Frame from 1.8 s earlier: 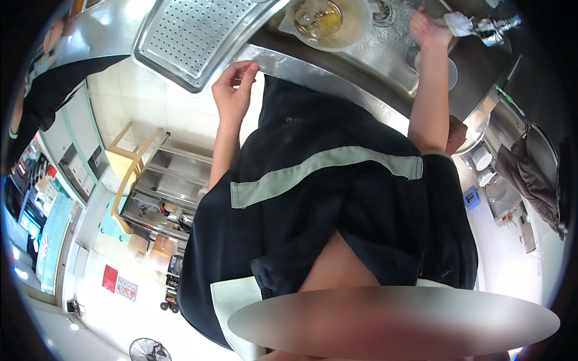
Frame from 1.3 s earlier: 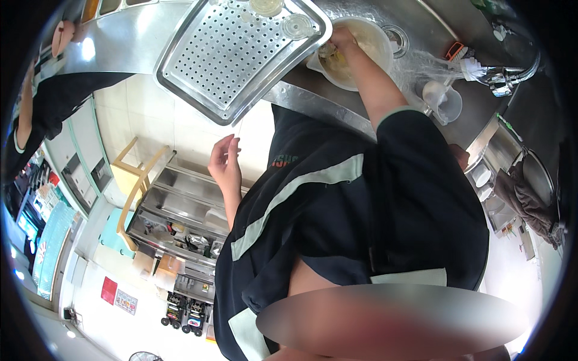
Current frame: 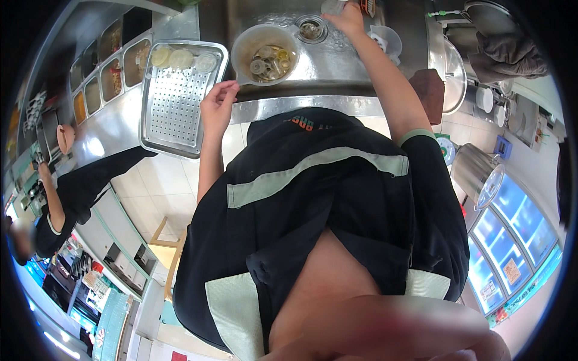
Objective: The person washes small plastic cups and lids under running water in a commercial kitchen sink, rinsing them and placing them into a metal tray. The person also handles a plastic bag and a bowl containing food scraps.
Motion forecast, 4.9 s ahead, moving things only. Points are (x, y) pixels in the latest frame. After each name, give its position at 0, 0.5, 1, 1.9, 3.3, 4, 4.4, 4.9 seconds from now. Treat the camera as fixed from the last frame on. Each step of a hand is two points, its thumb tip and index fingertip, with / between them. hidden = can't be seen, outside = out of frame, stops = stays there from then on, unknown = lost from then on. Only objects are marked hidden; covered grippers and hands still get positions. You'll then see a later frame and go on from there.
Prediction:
small clear plastic cup: (332, 7) (327, 5) (332, 10) (341, 22) (322, 18) (332, 16) (349, 28) (367, 42)
left hand: (235, 87)/(236, 82) (234, 83)/(234, 80) (275, 50)/(280, 50) (318, 14)/(325, 18) (306, 27)/(311, 31) (265, 65)/(259, 63) (263, 73)/(255, 66) (295, 46)/(276, 43)
right hand: (327, 15)/(344, 7) (322, 10)/(336, 7) (327, 15)/(344, 6) (350, 20)/(351, 21) (318, 19)/(332, 14) (328, 19)/(342, 9) (345, 56)/(333, 41) (355, 65)/(352, 55)

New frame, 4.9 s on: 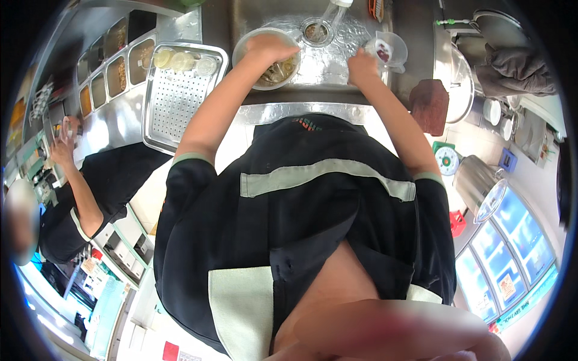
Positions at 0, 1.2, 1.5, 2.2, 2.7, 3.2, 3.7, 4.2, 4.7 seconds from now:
small clear plastic cup: (369, 49) (381, 52) (244, 12) (155, 54) (155, 50) (163, 66) stops
small clear plastic cup: hidden (352, 17) (348, 13) hidden hidden hidden (314, 20) (313, 33) (320, 28)
left hand: (296, 52)/(277, 48) (342, 6)/(351, 14) (334, 6)/(345, 12) (319, 6)/(335, 13) (320, 6)/(335, 14) (318, 1)/(333, 7) (325, 10)/(339, 15) (304, 19)/(320, 30) (311, 20)/(325, 30)
right hand: (356, 73)/(354, 63) (380, 50)/(386, 38) (250, 19)/(251, 2) (154, 62)/(148, 50) (154, 60)/(154, 48) (168, 76)/(155, 56) (295, 34)/(296, 32) (317, 4)/(314, 11) outside

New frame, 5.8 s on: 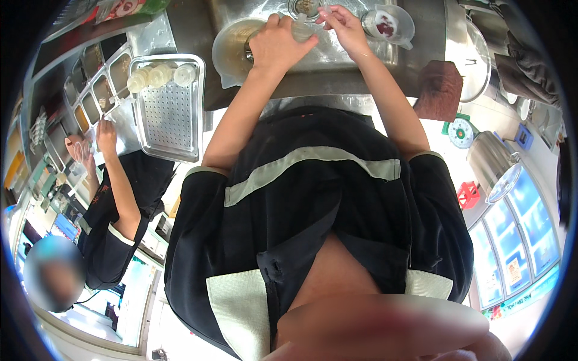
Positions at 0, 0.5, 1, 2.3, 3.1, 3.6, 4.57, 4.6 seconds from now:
small clear plastic cup: (301, 32) (293, 32) (319, 16) (319, 10) (314, 15) (320, 14) (317, 21) (319, 20)
left hand: (314, 40)/(287, 26) (310, 38)/(284, 23) (337, 24)/(316, 10) (329, 20)/outside (327, 19)/outside (332, 20)/outside (336, 30)/(314, 8) (338, 30)/(316, 9)
right hand: (329, 11)/(320, 10) (323, 11)/(307, 13) (357, 13)/(349, 13) (328, 12)/(331, 2) (329, 1)/(322, 9) (329, 2)/(325, 8) (322, 8)/(321, 7) (324, 8)/(322, 6)

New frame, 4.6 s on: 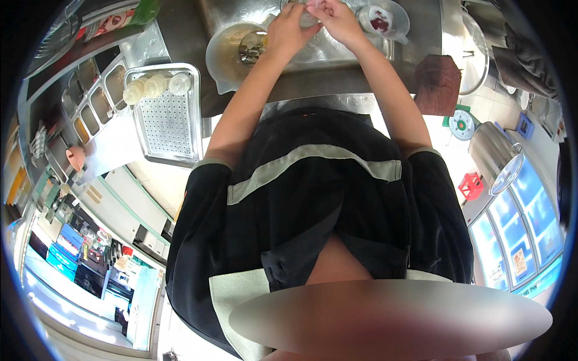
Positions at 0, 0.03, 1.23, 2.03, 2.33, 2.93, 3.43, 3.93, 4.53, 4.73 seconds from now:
small clear plastic cup: (308, 18) (310, 18) (286, 13) (313, 24) (288, 42) (205, 97) (135, 111) (134, 90) stops
small clear plastic cup: hidden hidden hidden hidden hidden hidden hidden hidden (289, 13) (326, 0)
left hand: (327, 26)/(303, 5) (329, 26)/(306, 6) (273, 5)/(290, 2) (322, 45)/(321, 34) (297, 55)/(297, 42) (224, 98)/(204, 87) (149, 109)/(127, 113) (165, 80)/(143, 87) (173, 128)/(163, 129) (176, 118)/(167, 117)
right hand: (312, 4)/(311, 4) (313, 5)/(312, 3) outside (372, 44)/(367, 46) (337, 44)/(336, 45) (250, 39)/(251, 29) (250, 34)/(259, 33) (251, 36)/(256, 32) (298, 21)/(288, 15) (337, 10)/(333, 3)

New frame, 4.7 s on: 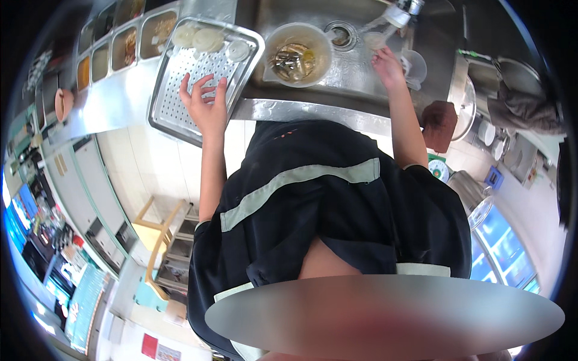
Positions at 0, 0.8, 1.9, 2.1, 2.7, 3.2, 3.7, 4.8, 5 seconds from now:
small clear plastic cup: (374, 40) (375, 39) (369, 41) (373, 36) (361, 30) (341, 20) (345, 19) (377, 36) (377, 30)
left hand: (225, 80)/(213, 76) (388, 36)/(378, 33) (378, 42)/(368, 31) (385, 31)/(379, 30) (358, 23)/(362, 24) (336, 9)/(345, 20) (338, 6)/(349, 22) (377, 46)/(366, 29) (379, 42)/(365, 19)
right hand: (380, 50)/(378, 44) (379, 44)/(378, 34) (396, 46)/(392, 50) (392, 73)/(386, 73) (372, 37)/(363, 36) (373, 25)/(365, 31) (378, 27)/(375, 37) (389, 69)/(384, 69) (388, 67)/(382, 66)

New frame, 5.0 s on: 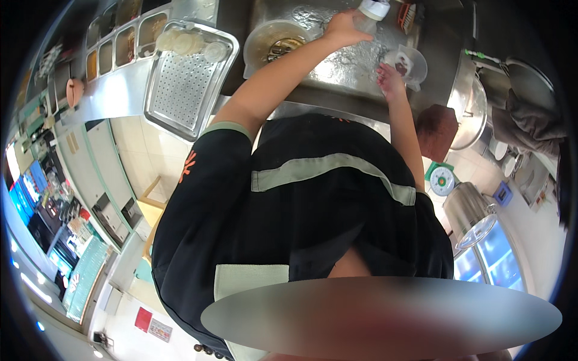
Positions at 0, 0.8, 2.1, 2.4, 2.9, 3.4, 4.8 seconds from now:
small clear plastic cup: (364, 24) (352, 32) (210, 53) (210, 53) (210, 53) (210, 53) hidden
small yellow plastic piece: (299, 50) (299, 50) (299, 50) (299, 50) hidden hidden (388, 44)
left hand: (368, 37)/(354, 13) (362, 44)/(346, 22) (258, 69)/(261, 69) (264, 76)/(265, 76) (268, 83)/(269, 85) (278, 81)/(278, 75) (177, 101)/(181, 72)
right hand: (384, 64)/(379, 64) (366, 25)/(352, 28) (259, 33)/(263, 16) (299, 48)/(298, 45) (305, 50)/(295, 44) (296, 51)/(294, 39) (369, 50)/(367, 44)

